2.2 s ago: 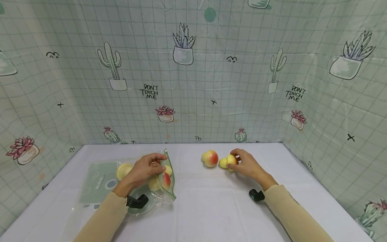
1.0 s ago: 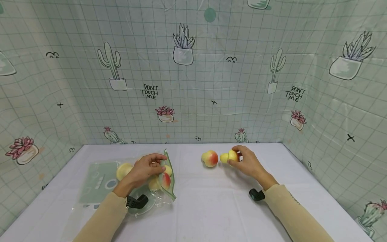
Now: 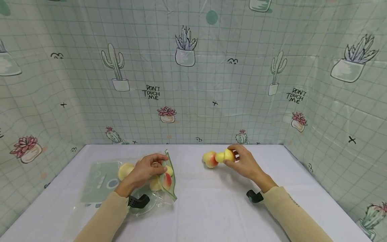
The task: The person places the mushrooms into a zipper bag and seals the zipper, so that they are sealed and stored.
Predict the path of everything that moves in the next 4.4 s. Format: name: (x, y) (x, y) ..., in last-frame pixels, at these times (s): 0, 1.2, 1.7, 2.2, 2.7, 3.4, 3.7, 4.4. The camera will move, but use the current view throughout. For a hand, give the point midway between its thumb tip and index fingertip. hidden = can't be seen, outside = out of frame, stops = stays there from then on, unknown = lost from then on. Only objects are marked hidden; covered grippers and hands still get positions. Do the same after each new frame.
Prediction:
yellow toy mushroom: (226, 157) (209, 167) (204, 170) (193, 172) (183, 173) (179, 173) (177, 174) (171, 175)
right hand: (227, 155) (212, 165) (206, 168) (195, 171) (185, 171) (181, 171) (180, 171) (174, 174)

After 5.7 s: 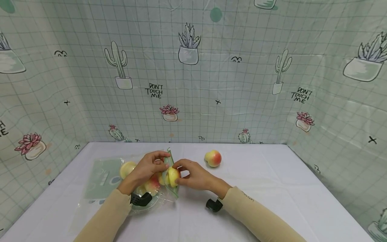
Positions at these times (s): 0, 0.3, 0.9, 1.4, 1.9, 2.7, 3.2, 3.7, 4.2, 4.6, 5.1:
right hand: (176, 174) (175, 174) (172, 176) (172, 178) (173, 180) (191, 164) (203, 155) (211, 153) (214, 155) stops

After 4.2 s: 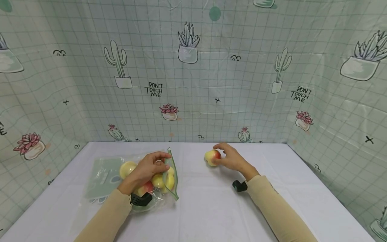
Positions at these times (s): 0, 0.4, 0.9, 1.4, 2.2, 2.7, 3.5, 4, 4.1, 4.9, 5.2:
red-capped yellow toy mushroom: (212, 158) (213, 158) (213, 158) (204, 157) (200, 154) (203, 155) (200, 158) (191, 164) (189, 166) (179, 175) (177, 177)
right hand: (214, 154) (215, 155) (214, 155) (214, 154) (208, 155) (204, 155) (200, 158) (191, 161) (190, 163) (179, 173) (179, 176)

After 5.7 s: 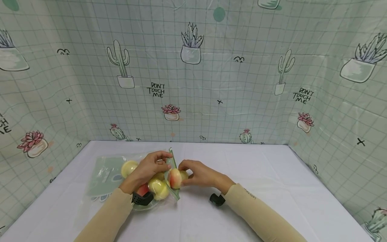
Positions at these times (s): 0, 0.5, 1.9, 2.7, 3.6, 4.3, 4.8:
red-capped yellow toy mushroom: (177, 178) (174, 179) (171, 182) (166, 185) (163, 186) (161, 185) (160, 186)
right hand: (181, 178) (178, 178) (178, 180) (175, 181) stops

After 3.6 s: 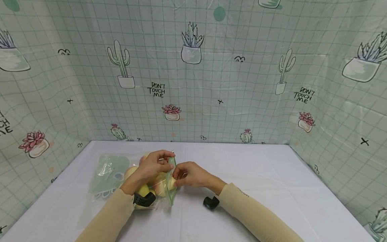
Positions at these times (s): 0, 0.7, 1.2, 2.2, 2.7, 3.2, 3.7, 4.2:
right hand: (176, 181) (174, 182) (176, 182) (188, 170) (190, 165) (188, 163) (184, 158) (180, 154)

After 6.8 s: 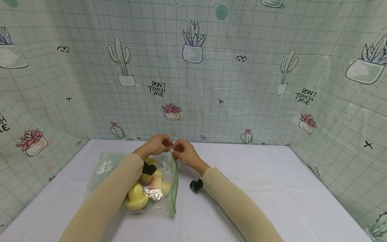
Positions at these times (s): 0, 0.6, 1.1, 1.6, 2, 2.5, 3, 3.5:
right hand: (175, 150) (175, 150) (174, 150) (175, 151) (175, 154) (174, 156) (174, 160) (175, 161)

